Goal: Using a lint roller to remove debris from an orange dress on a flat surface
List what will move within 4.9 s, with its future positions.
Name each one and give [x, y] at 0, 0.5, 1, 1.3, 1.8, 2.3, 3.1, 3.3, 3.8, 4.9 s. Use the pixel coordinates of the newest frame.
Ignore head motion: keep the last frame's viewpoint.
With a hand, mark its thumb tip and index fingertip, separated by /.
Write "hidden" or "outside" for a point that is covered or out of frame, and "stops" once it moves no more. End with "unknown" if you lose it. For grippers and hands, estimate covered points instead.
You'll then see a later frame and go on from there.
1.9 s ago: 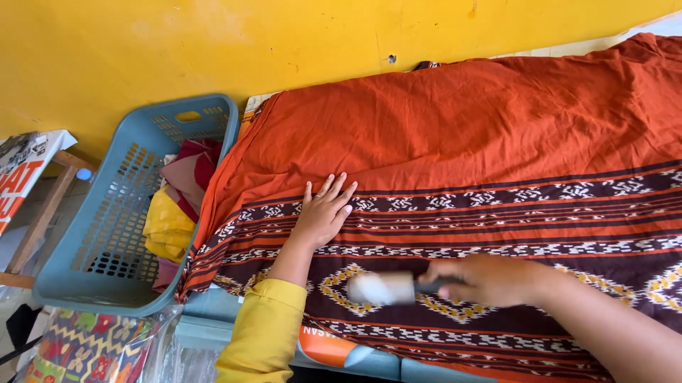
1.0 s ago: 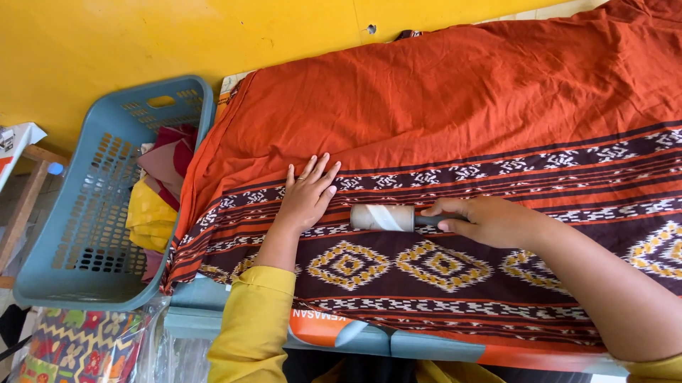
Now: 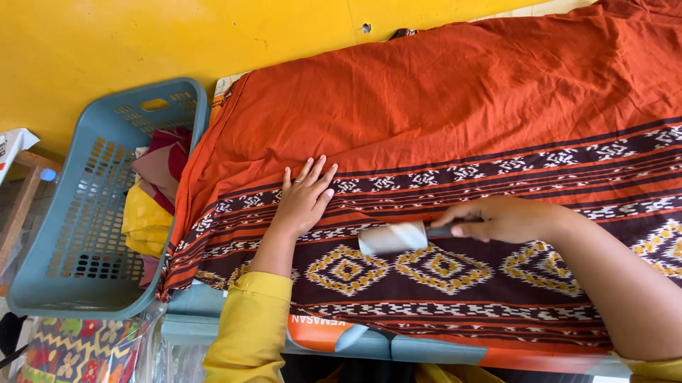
lint roller: [407, 236] [406, 241] [400, 239] [419, 315] [415, 317] [413, 316] [366, 274] [369, 264] [369, 263] [363, 288]
right hand: [455, 236]/[436, 235] [452, 235]/[434, 237] [442, 235]/[428, 237] [457, 280]/[437, 283] [450, 283]/[433, 288] [462, 291]/[443, 298] [419, 300]/[400, 284] [414, 295]/[403, 287] [417, 294]/[402, 287] [411, 307]/[386, 285]

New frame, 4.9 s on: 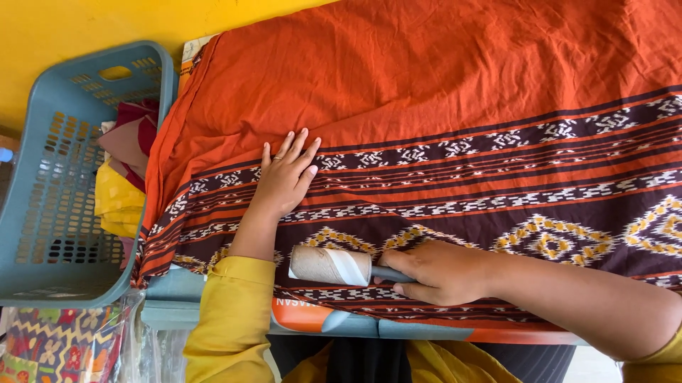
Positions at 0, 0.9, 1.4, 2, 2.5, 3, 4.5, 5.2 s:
lint roller: [350, 268] [350, 272] [361, 254] [410, 249] [427, 224] [468, 237] [655, 42] outside
left hand: [313, 168]/[320, 141] [314, 167]/[321, 140] [314, 168]/[321, 141] [314, 167]/[320, 140] [316, 167]/[320, 140] [344, 192]/[326, 146] [277, 137]/[255, 116] [276, 137]/[253, 119]
right hand: [399, 285]/[373, 264] [400, 287]/[376, 269] [410, 256]/[395, 259] [450, 227]/[438, 233] [466, 200]/[454, 201] [508, 205]/[492, 204] [653, 74]/[657, 67] [627, 2]/[636, 10]

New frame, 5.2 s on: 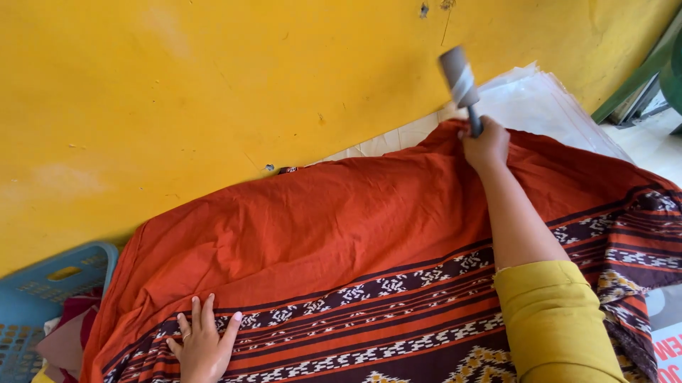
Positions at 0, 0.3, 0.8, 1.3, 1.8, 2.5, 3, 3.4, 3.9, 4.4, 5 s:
lint roller: [464, 89] [512, 66] [455, 113] [531, 104] [488, 115] [528, 82] [335, 305] [539, 180] [557, 227] [491, 284] [484, 276]
left hand: [237, 308]/[210, 296] [237, 312]/[213, 297] [237, 312]/[212, 298] [235, 313]/[210, 297] [236, 313]/[211, 297] [235, 312]/[210, 296] [239, 308]/[213, 290] [237, 310]/[211, 291] [237, 310]/[210, 291] [235, 311]/[209, 292] [235, 326]/[215, 298]
right hand: [467, 134]/[474, 138] [505, 109]/[509, 115] [489, 142]/[488, 142] [544, 133]/[548, 131] [519, 144]/[524, 135] [539, 118]/[551, 109] [396, 308]/[363, 292] [544, 216]/[545, 201] [578, 287]/[562, 253] [537, 347]/[515, 306] [512, 335]/[503, 298]

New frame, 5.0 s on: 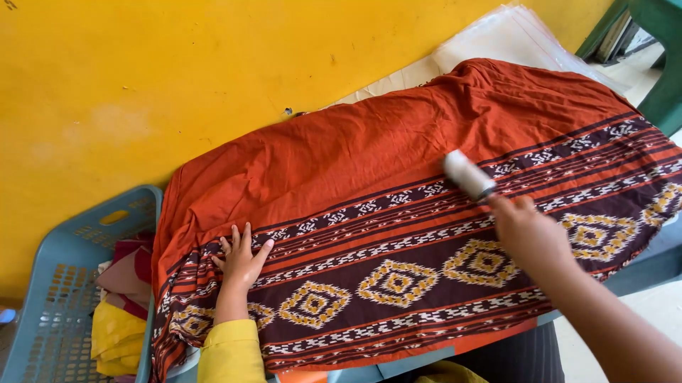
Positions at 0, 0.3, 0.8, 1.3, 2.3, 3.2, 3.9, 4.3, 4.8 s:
lint roller: [476, 183] [409, 255] [447, 229] [507, 182] [587, 215] [562, 181] [454, 213] [465, 132] [466, 93]
left hand: [270, 240]/[249, 224] [310, 292]/[291, 256] [314, 311]/[296, 274] [316, 312]/[297, 274] [306, 311]/[282, 273] [309, 303]/[270, 268] [354, 228]/[332, 205] [352, 227]/[325, 204] [352, 229]/[323, 207]
right hand: [499, 225]/[492, 199] [461, 282]/[442, 259] [486, 267]/[477, 245] [523, 223]/[519, 207] [628, 258]/[616, 242] [613, 224]/[598, 196] [521, 226]/[484, 209] [505, 164]/[495, 154] [479, 120]/[477, 117]

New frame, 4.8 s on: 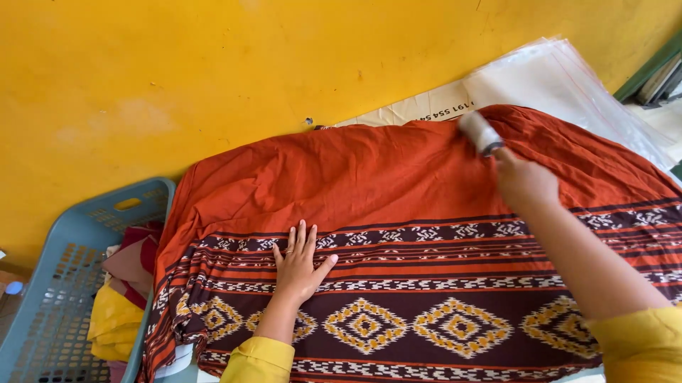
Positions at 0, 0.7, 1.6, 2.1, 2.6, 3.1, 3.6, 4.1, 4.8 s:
lint roller: [485, 138] [362, 213] [358, 140] [400, 118] [500, 76] [544, 90] stops
orange dress with patterned border: [405, 234] [405, 234] [405, 234] [405, 234] [405, 234] [384, 241] [345, 254] [342, 283] [341, 309]
left hand: [336, 257]/[314, 227] [335, 256]/[302, 225] [332, 256]/[285, 230] [328, 252]/[287, 230] [326, 253]/[286, 228] [324, 253]/[283, 228] [277, 244]/[270, 231] [249, 322]/[205, 318] [292, 292]/[289, 274]
right hand: [494, 169]/[493, 164] [412, 220]/[401, 217] [374, 160]/[372, 156] [412, 135]/[408, 131] [512, 101]/[516, 86] [495, 120]/[515, 122] outside [363, 196]/[381, 185] [337, 211]/[332, 199]

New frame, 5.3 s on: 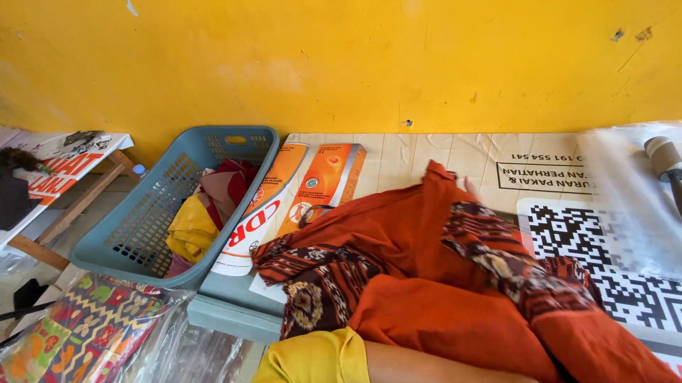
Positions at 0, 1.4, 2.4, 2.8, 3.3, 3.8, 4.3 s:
orange dress with patterned border: [442, 282] [440, 255] [430, 251] [439, 263] [412, 285] [409, 281] [403, 280]
left hand: outside/[572, 371] [289, 201]/[261, 194] [298, 203]/[280, 195] [299, 212]/[286, 198] [287, 209]/[283, 209] [341, 242]/[332, 237] [320, 299]/[300, 298]
right hand: [478, 172]/[469, 166] [501, 190]/[525, 149] [515, 144]/[516, 141] [488, 235]/[478, 226] [481, 349]/[482, 349] [477, 189]/[485, 188] [523, 165]/[516, 167]

